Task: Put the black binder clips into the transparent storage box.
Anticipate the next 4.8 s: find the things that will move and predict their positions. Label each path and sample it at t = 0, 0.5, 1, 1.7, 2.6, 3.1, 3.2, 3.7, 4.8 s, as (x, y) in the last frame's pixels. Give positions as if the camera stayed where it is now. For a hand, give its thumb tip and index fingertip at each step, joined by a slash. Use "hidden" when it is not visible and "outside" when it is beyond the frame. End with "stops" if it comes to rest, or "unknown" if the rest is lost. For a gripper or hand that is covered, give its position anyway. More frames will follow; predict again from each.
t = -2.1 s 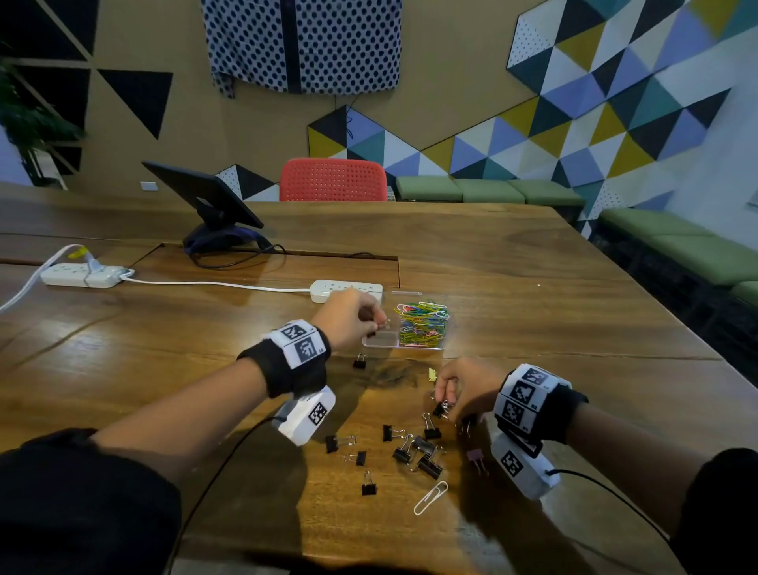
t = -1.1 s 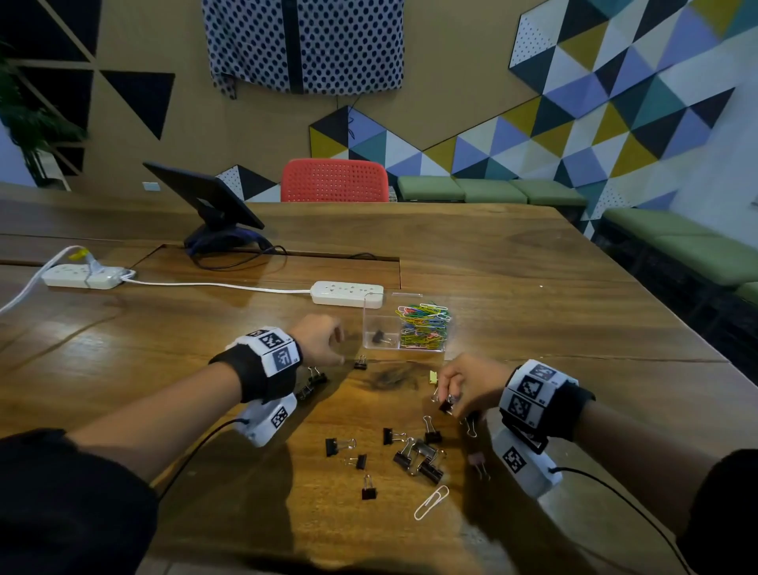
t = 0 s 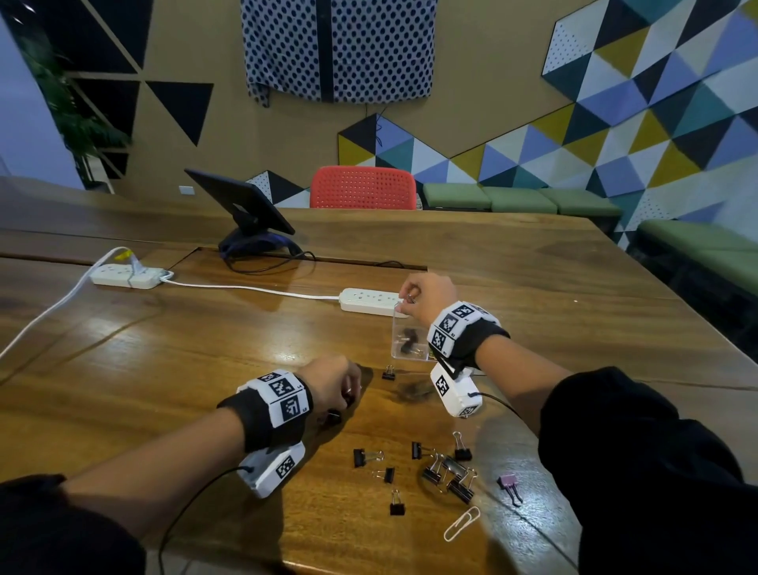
black binder clip: (348, 397) (361, 373) (392, 301) (413, 299) hidden hidden hidden hidden hidden
left hand: (343, 401)/(356, 397) (356, 378)/(368, 373) (391, 307)/(400, 298) (412, 303)/(420, 294) (403, 308)/(412, 306) (393, 390)/(393, 375) (391, 388)/(390, 379) (390, 373)/(389, 373) (410, 320)/(410, 321)
right hand: (394, 307)/(399, 300) (417, 314)/(411, 314) (466, 411)/(456, 386) (461, 409)/(458, 400) (465, 418)/(464, 404) (434, 327)/(436, 325) (425, 315)/(427, 313) (425, 304)/(409, 304) (499, 481)/(498, 471)

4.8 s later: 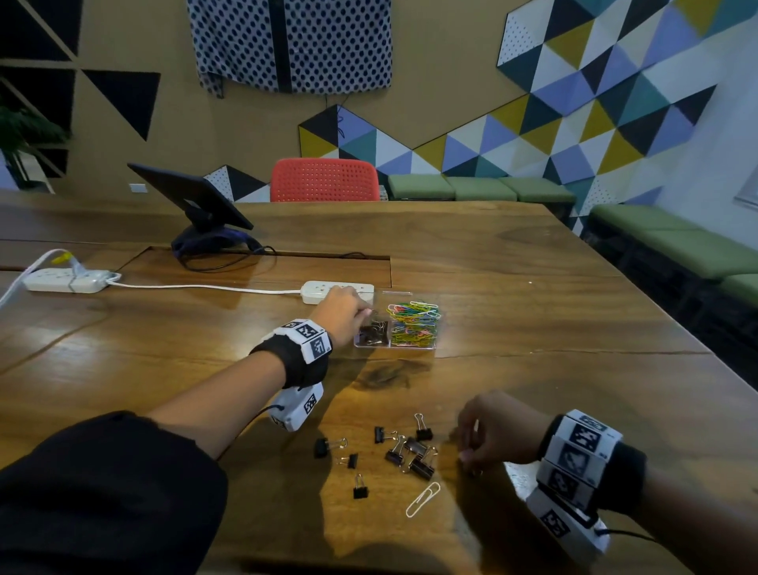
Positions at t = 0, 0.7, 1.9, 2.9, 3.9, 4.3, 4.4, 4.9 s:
large white paper clip: (423, 499) (423, 499) (423, 499) (423, 499) (423, 499) (424, 510) (425, 500) (413, 300)
black binder clip: (321, 448) (338, 452) hidden hidden hidden hidden hidden hidden
black binder clip: (424, 433) (424, 433) (405, 426) hidden hidden hidden hidden hidden
left hand: (369, 308)/(370, 309) (355, 489)/(360, 422) (368, 443)/(377, 432) (361, 367)/(367, 368) (361, 301)/(376, 298) (379, 322)/(390, 320) (387, 355)/(394, 351) (350, 503)/(374, 478)
right hand: (457, 455)/(456, 446) (413, 463)/(406, 418) (410, 421)/(408, 420) (384, 300)/(378, 303) (424, 466)/(409, 453) (433, 498)/(427, 487) (433, 484)/(426, 479) (430, 295)/(423, 301)

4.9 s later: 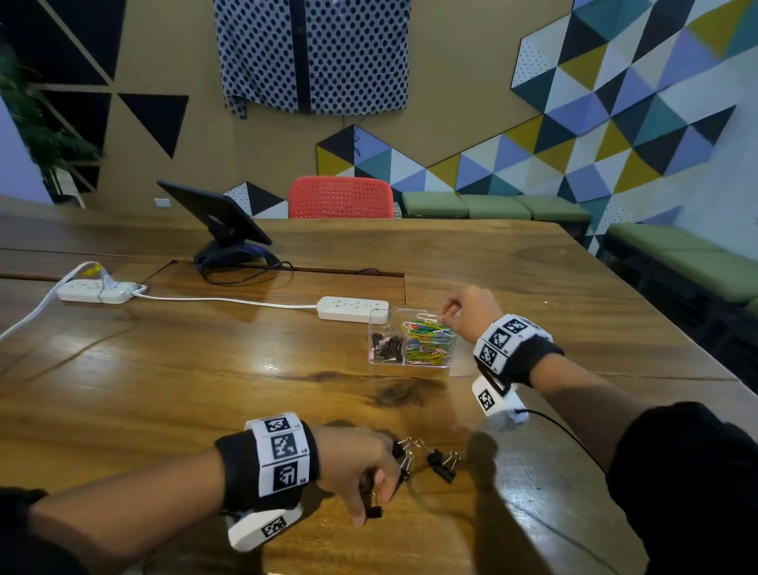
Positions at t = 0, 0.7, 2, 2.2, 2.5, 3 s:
large white paper clip: (429, 318) (414, 327) hidden hidden hidden hidden
black binder clip: (443, 469) (443, 469) (419, 394) (403, 334) (394, 316) hidden
black binder clip: (403, 473) (403, 473) (404, 447) (399, 444) (387, 439) (378, 373)
left hand: (364, 523)/(388, 498) (408, 452)/(398, 444) (408, 447)/(410, 442) (402, 448)/(407, 441) (389, 441)/(394, 439) (384, 381)/(387, 376)
right hand: (445, 314)/(439, 319) (430, 404)/(430, 388) (428, 399)/(422, 393) (410, 341)/(409, 334) (400, 318)/(402, 312) (386, 295)/(382, 294)

